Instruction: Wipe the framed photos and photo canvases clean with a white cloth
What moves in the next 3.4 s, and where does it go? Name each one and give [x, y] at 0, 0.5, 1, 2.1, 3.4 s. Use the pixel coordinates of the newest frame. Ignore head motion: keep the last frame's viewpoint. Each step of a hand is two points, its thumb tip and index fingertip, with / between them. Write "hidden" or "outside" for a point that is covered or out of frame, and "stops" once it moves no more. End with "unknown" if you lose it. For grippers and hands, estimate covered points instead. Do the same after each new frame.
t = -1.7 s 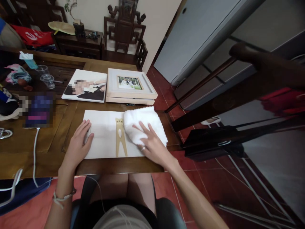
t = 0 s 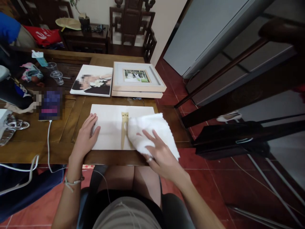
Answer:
white cloth: [152, 134] [152, 114] [154, 135] [147, 108] [152, 128]
right hand: [145, 153]/[141, 156] [143, 123]/[140, 124] [153, 152]/[148, 155] [139, 113]/[139, 120] [157, 147]/[148, 148]

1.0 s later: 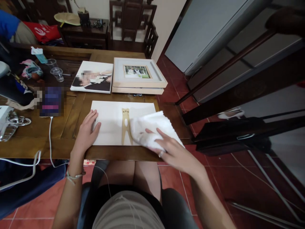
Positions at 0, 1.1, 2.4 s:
white cloth: [155, 130] [148, 104] [153, 124]
right hand: [154, 147]/[148, 150] [139, 109]/[140, 115] [158, 142]/[149, 143]

